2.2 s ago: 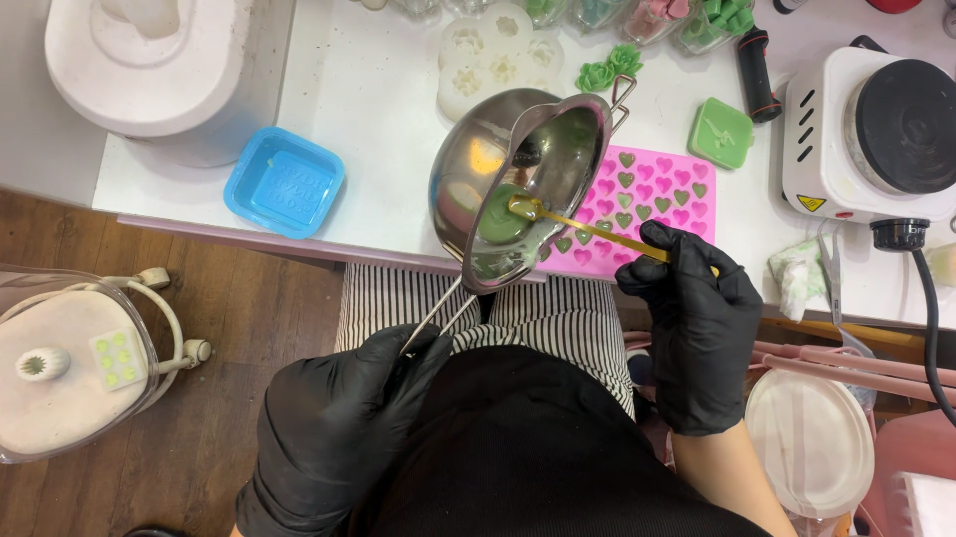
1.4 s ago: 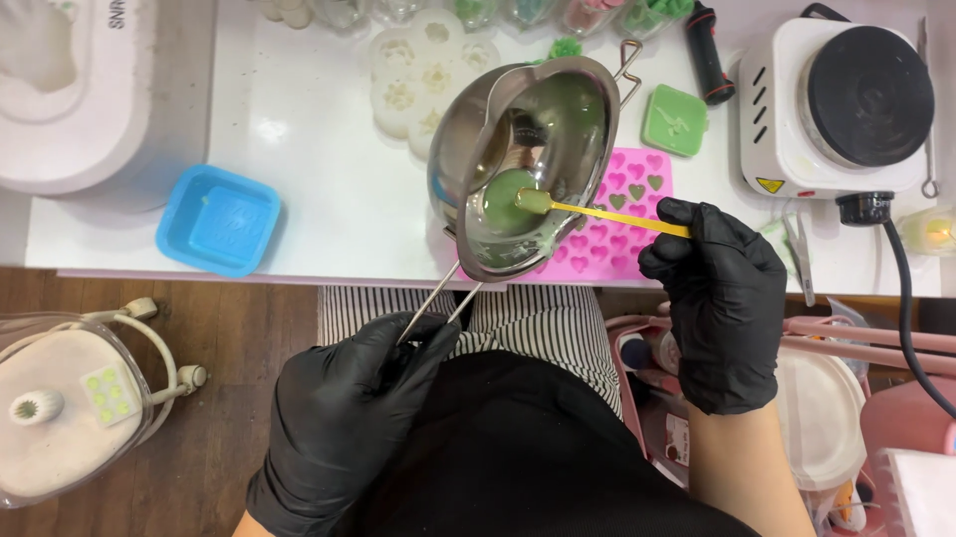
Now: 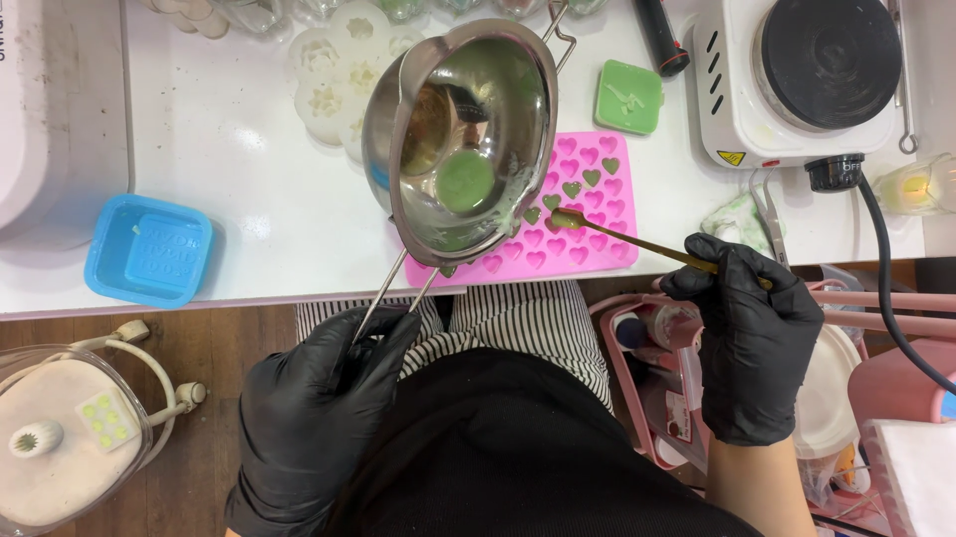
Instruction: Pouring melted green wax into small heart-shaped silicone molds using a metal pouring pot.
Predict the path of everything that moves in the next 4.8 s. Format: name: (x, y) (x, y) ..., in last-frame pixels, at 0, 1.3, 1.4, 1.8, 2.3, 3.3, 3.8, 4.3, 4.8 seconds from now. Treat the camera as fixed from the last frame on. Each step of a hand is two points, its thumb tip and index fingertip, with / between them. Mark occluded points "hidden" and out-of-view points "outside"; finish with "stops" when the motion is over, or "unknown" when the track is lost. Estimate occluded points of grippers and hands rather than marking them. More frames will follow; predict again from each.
stainless steel pouring pot: (460, 146) (507, 153) (505, 153) (505, 153) (516, 156) (506, 150) (506, 149) (530, 158) (542, 167)
long gold spoon: (645, 246) (635, 239) (643, 243) (659, 252) (655, 229) (655, 248) (658, 254) (626, 199) (612, 224)
left hand: (399, 342)/(384, 311) (441, 340)/(425, 313) (440, 338)/(424, 311) (436, 340)/(419, 311) (445, 342)/(427, 313) (439, 335)/(423, 308) (438, 337)/(421, 307) (453, 347)/(439, 313) (464, 349)/(450, 317)
right hand: (732, 258)/(714, 245) (724, 247)/(697, 232) (733, 254)/(706, 239) (746, 267)/(730, 250) (742, 244)/(718, 231) (739, 262)/(713, 247) (744, 275)/(727, 258) (707, 214)/(683, 199) (694, 235)/(672, 218)

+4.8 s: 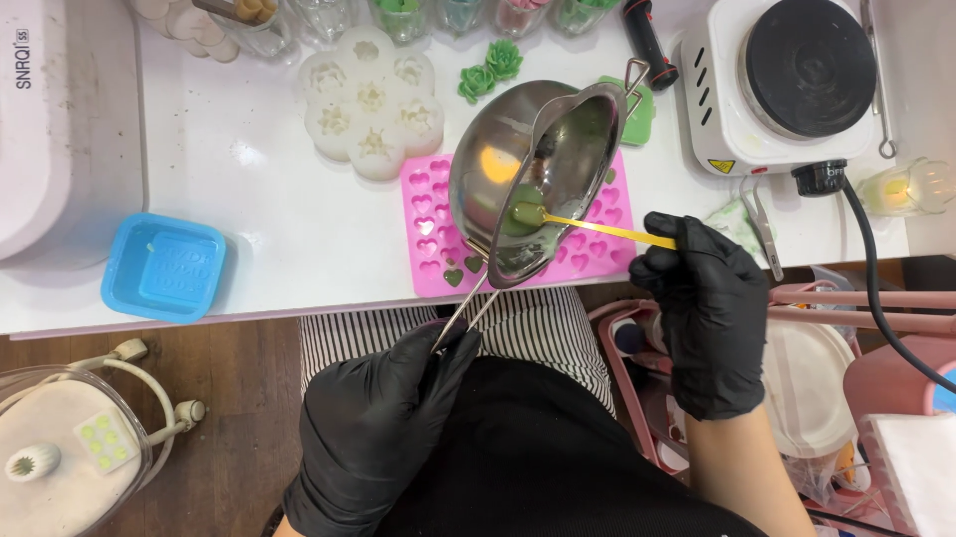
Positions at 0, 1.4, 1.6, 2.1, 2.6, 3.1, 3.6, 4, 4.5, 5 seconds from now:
long gold spoon: (606, 230) (657, 237) (631, 219) (615, 238) (666, 264) (672, 267) (627, 225) (613, 240) (666, 266) (668, 270)
right hand: (686, 238)/(665, 223) (749, 258)/(720, 244) (703, 239)/(685, 222) (695, 248)/(674, 232) (746, 280)/(725, 264) (757, 286)/(740, 269) (690, 238)/(666, 221) (685, 251)/(663, 233) (749, 284)/(726, 265) (754, 286)/(732, 269)

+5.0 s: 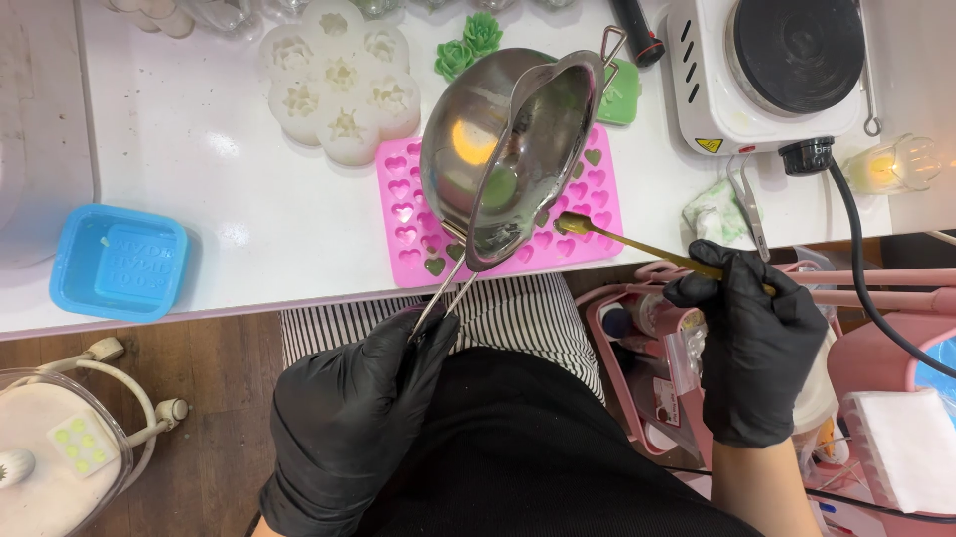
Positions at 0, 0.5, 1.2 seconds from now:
long gold spoon: (653, 251) (619, 201) (640, 231)
right hand: (738, 264)/(716, 248) (692, 209)/(668, 199) (737, 234)/(701, 223)

